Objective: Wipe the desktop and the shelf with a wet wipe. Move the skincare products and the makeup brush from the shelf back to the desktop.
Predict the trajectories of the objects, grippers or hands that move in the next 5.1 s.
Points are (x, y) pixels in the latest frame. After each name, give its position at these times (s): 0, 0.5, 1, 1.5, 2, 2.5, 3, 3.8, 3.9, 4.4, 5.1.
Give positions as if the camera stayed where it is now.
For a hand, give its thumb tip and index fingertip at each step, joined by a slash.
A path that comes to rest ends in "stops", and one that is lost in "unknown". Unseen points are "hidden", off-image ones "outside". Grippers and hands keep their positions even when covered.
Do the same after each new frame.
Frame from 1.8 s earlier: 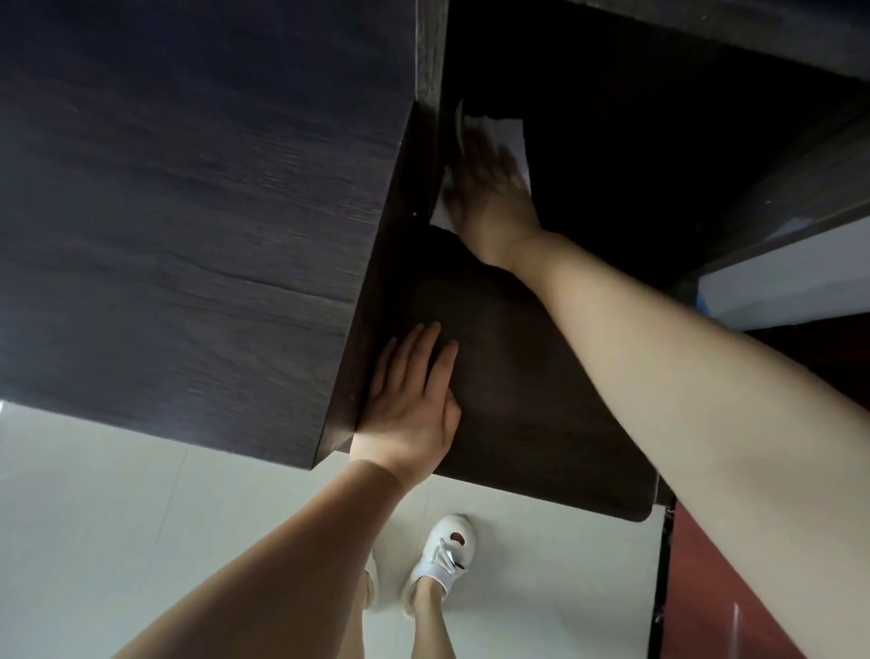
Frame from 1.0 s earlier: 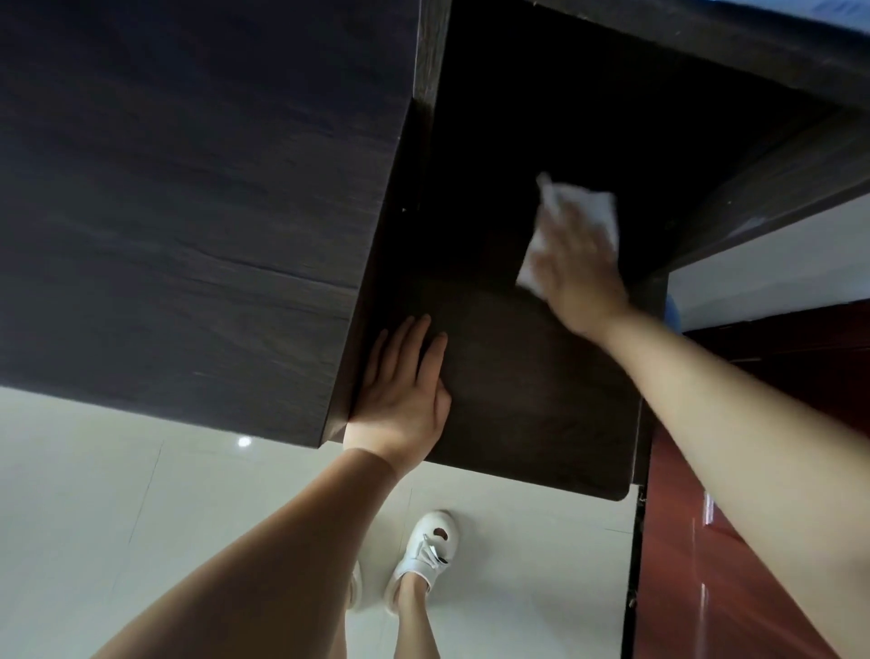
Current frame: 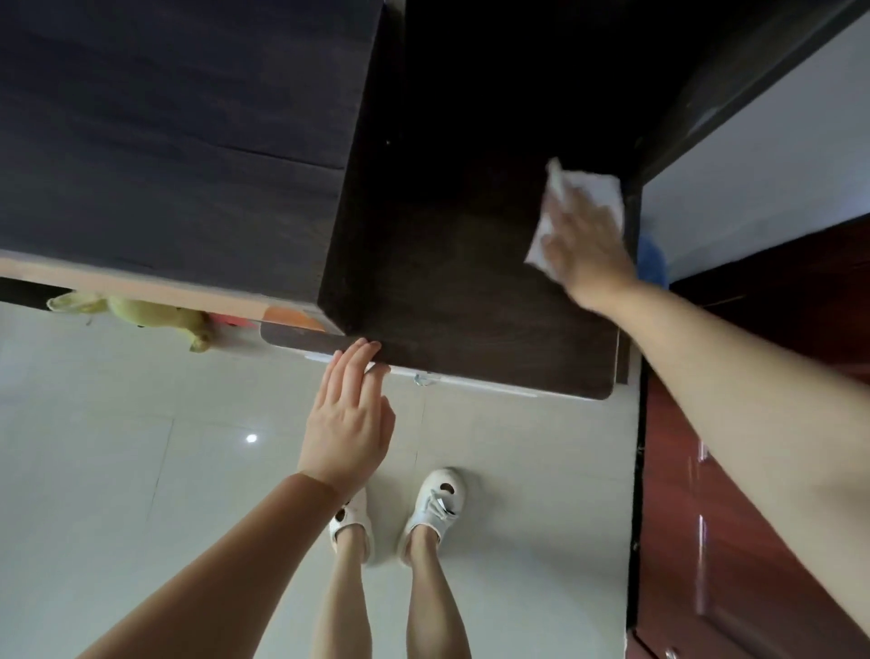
white wet wipe: (576, 221) (507, 380) (295, 335) (579, 357) (563, 287) (697, 394) outside (644, 290) (625, 293) (611, 298) (611, 298)
left hand: (375, 395)/(375, 369) (292, 392)/(283, 350) (256, 370)/(275, 331) (357, 403)/(382, 378) (392, 374)/(399, 348) (461, 339)/(483, 324) (865, 290)/(834, 282) (590, 360)/(595, 336) (576, 368)/(578, 342) (631, 334)/(624, 307) outside
right hand: (546, 229)/(547, 179) (476, 411)/(475, 369) (278, 377)/(256, 340) (547, 369)/(558, 332) (534, 297)/(534, 257) (708, 344)/(690, 349) outside (661, 266)/(654, 261) (641, 273)/(634, 267) (705, 252)/(699, 244) outside

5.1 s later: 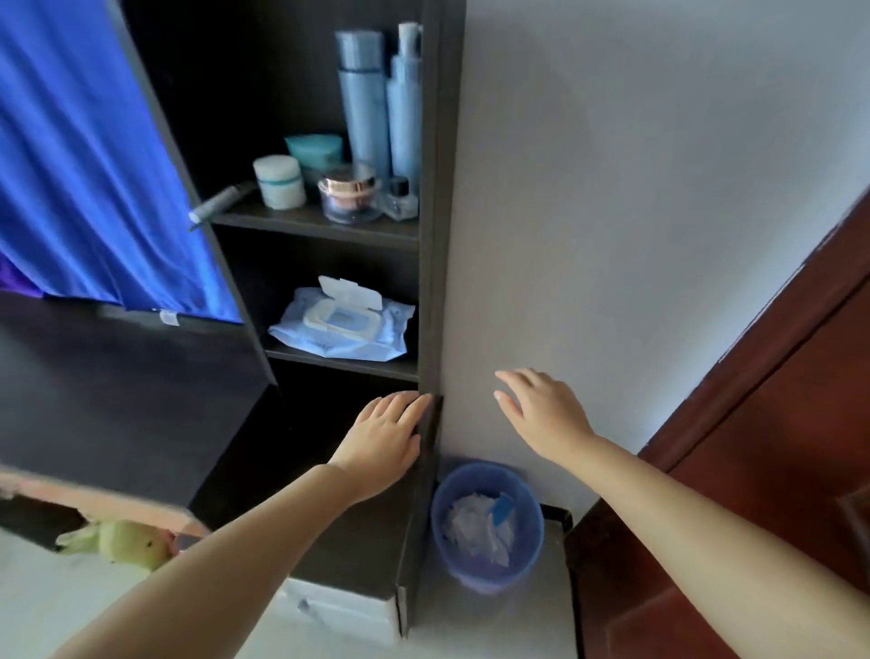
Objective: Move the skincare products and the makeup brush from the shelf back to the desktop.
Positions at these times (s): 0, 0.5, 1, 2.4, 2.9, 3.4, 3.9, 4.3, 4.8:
clear jar with rose-gold lid: (349, 193) (349, 193) (355, 194) (124, 335) (217, 342) (231, 337) (220, 323) stops
small glass bottle with black cap: (398, 200) (398, 200) (400, 202) (218, 369) (265, 357) (273, 347) stops
left hand: (414, 437)/(422, 403) (252, 304)/(265, 250) (351, 204)/(328, 176) (141, 349)/(139, 335) (221, 353)/(217, 329) (225, 355)/(224, 319) (153, 278)/(156, 258) (253, 168)/(241, 122) (304, 198)/(282, 171)
right hand: (499, 390)/(498, 370) (340, 292)/(349, 264) (380, 204)/(420, 168) (191, 371)/(205, 361) (247, 352)/(259, 348) (249, 352)/(282, 332) (209, 313)/(216, 305) (298, 178)/(298, 163) (311, 166)/(322, 127)

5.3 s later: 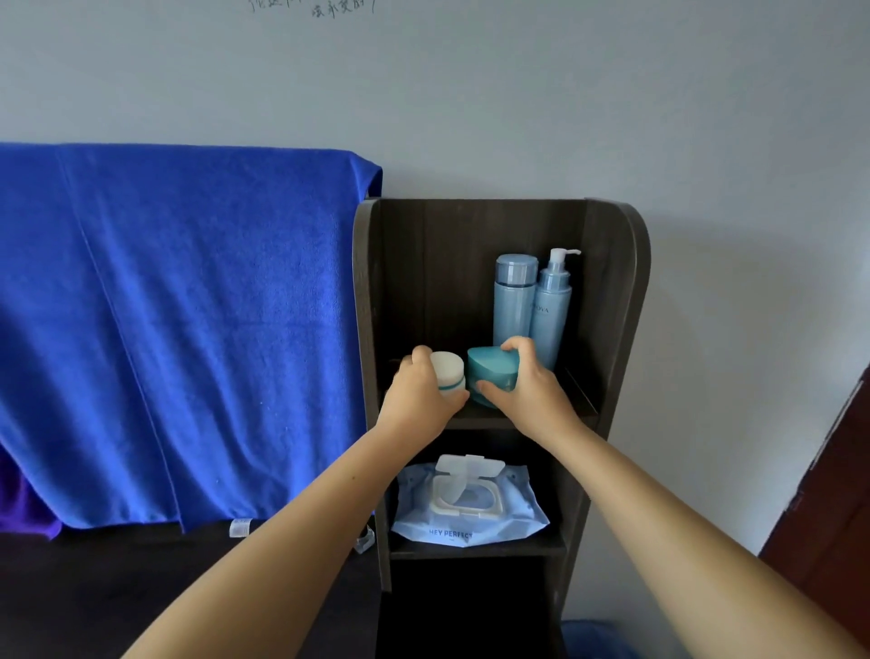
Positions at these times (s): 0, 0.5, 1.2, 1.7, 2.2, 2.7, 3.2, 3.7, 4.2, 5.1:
white jar with teal band: (446, 375) (349, 495) (320, 587) (313, 575) (315, 584) stops
teal jar: (492, 372) (467, 463) (361, 579) (347, 563) stops
white-handled makeup brush: (385, 408) (385, 408) (385, 408) (385, 408) (385, 408) (389, 397) (391, 402) (232, 545) (266, 574) (277, 613)
green-handled makeup brush: (389, 417) (389, 417) (389, 417) (389, 417) (389, 417) (414, 404) (448, 396) (290, 570) (282, 568) (255, 590)
left hand: (467, 387)/(433, 352) (377, 530)/(357, 471) (322, 590)/(314, 561) (300, 570)/(292, 532) (370, 428)/(366, 451) (383, 414)/(393, 441) (376, 456)/(395, 472) (203, 600)/(213, 612) (235, 623)/(220, 633) (360, 504)/(355, 502)
right hand: (476, 385)/(501, 350) (444, 495)/(467, 428) (329, 587)/(370, 558) (316, 588)/(346, 556) (424, 416)/(411, 422) (402, 380)/(416, 375) (445, 379)/(439, 377) (288, 550)/(284, 547) (278, 546)/(290, 538) (392, 473)/(401, 486)

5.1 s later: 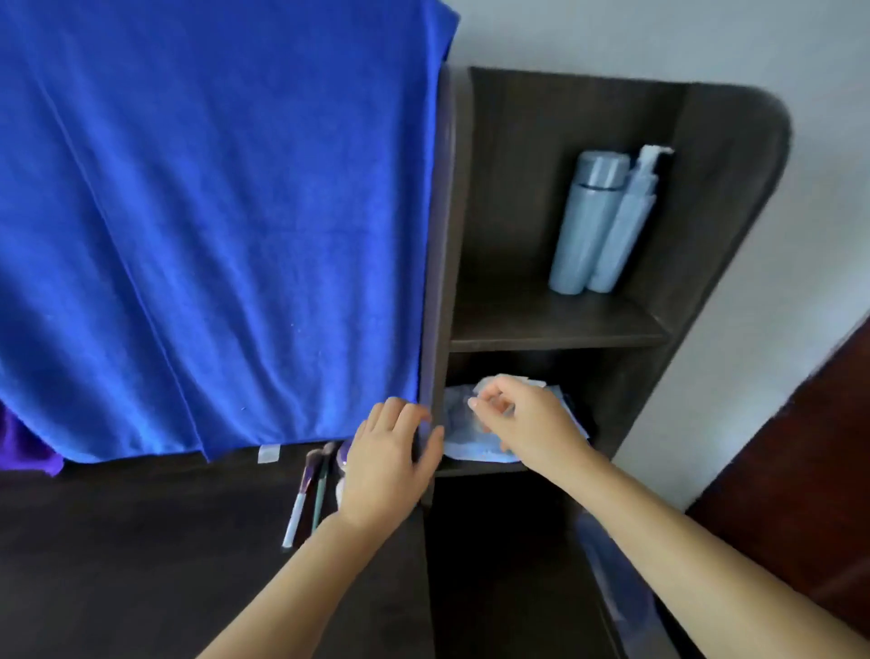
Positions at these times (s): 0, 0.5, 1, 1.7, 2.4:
blue capped bottle: (586, 223) (576, 224) (570, 224) (355, 416) (240, 447)
blue pump bottle: (624, 226) (618, 228) (612, 232) (460, 395) (285, 442)
left hand: (437, 429)/(425, 427) (592, 250)/(553, 216) (592, 244)/(561, 210) (371, 465)/(356, 410) (243, 474)/(232, 444)
right hand: (468, 397)/(478, 410) (621, 250)/(648, 218) (605, 244)/(628, 223) (443, 445)/(464, 382) (264, 463)/(281, 444)

